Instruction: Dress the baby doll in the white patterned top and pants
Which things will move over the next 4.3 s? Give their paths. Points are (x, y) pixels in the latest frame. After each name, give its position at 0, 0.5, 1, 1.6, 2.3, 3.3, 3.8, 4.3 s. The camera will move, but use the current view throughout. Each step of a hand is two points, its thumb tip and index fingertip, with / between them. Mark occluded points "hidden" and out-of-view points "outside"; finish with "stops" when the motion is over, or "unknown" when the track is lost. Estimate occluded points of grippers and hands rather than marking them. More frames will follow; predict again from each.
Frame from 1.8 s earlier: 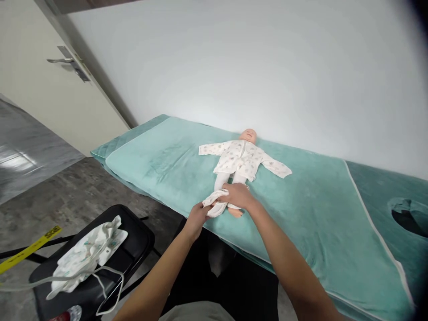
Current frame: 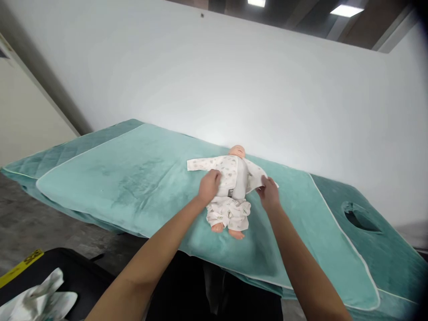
white patterned baby pants: (228, 212) (228, 212) (228, 212) (228, 212) (227, 218) (226, 206) (227, 205) (226, 201)
left hand: (216, 175)/(219, 177) (229, 187)/(232, 181) (194, 178)/(194, 177) (218, 209)/(216, 206) (216, 214)/(208, 212) (212, 182)/(213, 182) (219, 181)/(220, 174) (223, 167)/(221, 169)
right hand: (262, 179)/(260, 181) (267, 198)/(267, 198) (267, 199)/(264, 199) (255, 198)/(254, 199) (240, 206)/(246, 209) (242, 194)/(247, 197) (244, 192)/(246, 196) (246, 173)/(250, 177)

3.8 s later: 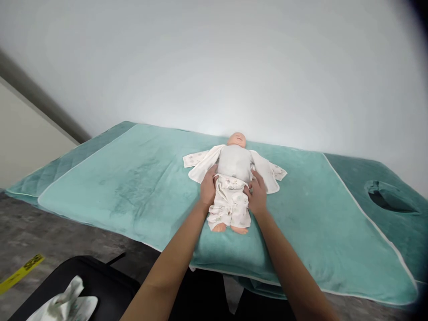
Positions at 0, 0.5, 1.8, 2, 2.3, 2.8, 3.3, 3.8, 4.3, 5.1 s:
white patterned baby pants: (230, 202) (229, 196) (230, 195) (231, 195) (233, 195) (232, 195) (230, 192) (230, 194) (232, 193) (231, 190)
left hand: (218, 177)/(219, 170) (221, 161)/(219, 163) (219, 168)/(217, 167) (219, 168)/(218, 165) (219, 165)/(221, 164) (222, 160)/(218, 164) (223, 152)/(220, 155) (222, 155)/(219, 158) (223, 170)/(226, 166) (225, 158)/(223, 159)
right hand: (246, 186)/(249, 190) (248, 164)/(253, 167) (248, 170)/(252, 169) (249, 170)/(253, 169) (252, 168)/(253, 164) (251, 162)/(249, 167) (250, 160)/(248, 162) (250, 156)/(249, 162) (248, 165)/(246, 164) (247, 160)/(250, 160)

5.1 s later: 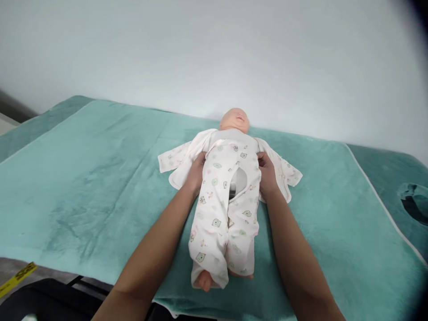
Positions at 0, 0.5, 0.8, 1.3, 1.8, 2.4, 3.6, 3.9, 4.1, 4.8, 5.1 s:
white patterned baby pants: (227, 208) (225, 208) (225, 208) (227, 207) (226, 204) (226, 223) (229, 224) (235, 214) (234, 209) (237, 219) (236, 225)
baby doll: (231, 169) (230, 172) (230, 172) (230, 172) (230, 172) (230, 172) (230, 172) (233, 175) (233, 173) (235, 179) (235, 183)
left hand: (218, 161)/(216, 160) (209, 155)/(212, 152) (209, 155)/(215, 148) (212, 151)/(211, 151) (202, 152)/(209, 143) (194, 268)/(198, 261) (187, 218)/(190, 205) (217, 191)/(222, 178) (218, 189)/(221, 179) (215, 189)/(218, 180) (216, 190)/(219, 184)
right hand: (250, 163)/(255, 162) (253, 161)/(251, 159) (252, 159)/(250, 158) (252, 155)/(253, 157) (253, 153)/(254, 152) (247, 281)/(249, 272) (280, 245)/(275, 238) (255, 203)/(249, 191) (249, 199)/(244, 187) (256, 203)/(252, 200) (256, 210)/(254, 204)

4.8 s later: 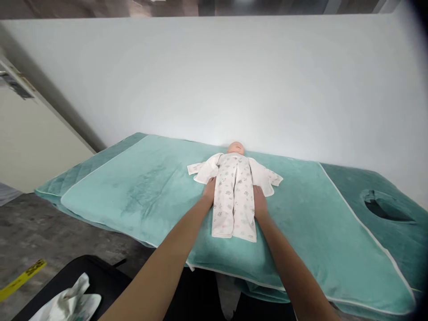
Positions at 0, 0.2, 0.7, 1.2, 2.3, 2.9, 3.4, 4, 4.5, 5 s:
left hand: (222, 185)/(224, 181) (223, 185)/(225, 183) (217, 196)/(219, 196) (200, 178)/(197, 176) (197, 178)/(196, 174) (198, 178)/(197, 174) (197, 178)/(197, 174) (218, 166)/(218, 161) (229, 175)/(230, 174) (206, 178)/(205, 184)
right hand: (249, 193)/(246, 192) (248, 197)/(247, 194) (251, 200)/(248, 202) (271, 191)/(273, 190) (255, 172)/(256, 179) (242, 182)/(242, 171) (280, 179)/(277, 178) stops

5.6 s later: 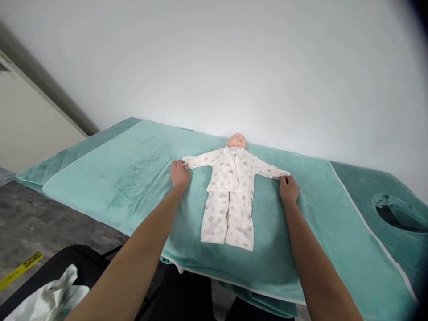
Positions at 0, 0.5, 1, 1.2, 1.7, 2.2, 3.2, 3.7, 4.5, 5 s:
right hand: (284, 177)/(281, 179) (271, 174)/(271, 182) (273, 173)/(271, 180) (262, 165)/(259, 169) (238, 151)/(240, 155) (239, 146)/(238, 148) (240, 151)/(238, 149) (237, 153)/(233, 150) (237, 153)/(236, 152) (237, 153)/(236, 153)

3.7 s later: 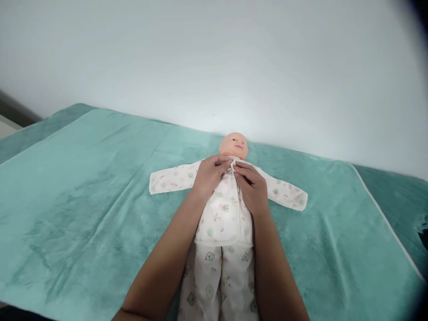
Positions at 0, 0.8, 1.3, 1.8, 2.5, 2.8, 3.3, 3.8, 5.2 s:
left hand: (233, 160)/(233, 163) (231, 164)/(232, 159) (231, 164)/(231, 160) (231, 163)/(233, 158) (232, 163)/(232, 163) (230, 161)/(230, 166) (231, 160)/(232, 160) (229, 166)/(228, 159) (224, 179)/(221, 181)
right hand: (237, 174)/(230, 169) (237, 174)/(235, 171) (237, 175)/(235, 172) (237, 174)/(235, 169) (240, 172)/(233, 170) (240, 172)/(233, 170) (236, 171)/(231, 161) (233, 174)/(234, 163) (230, 187)/(238, 186)

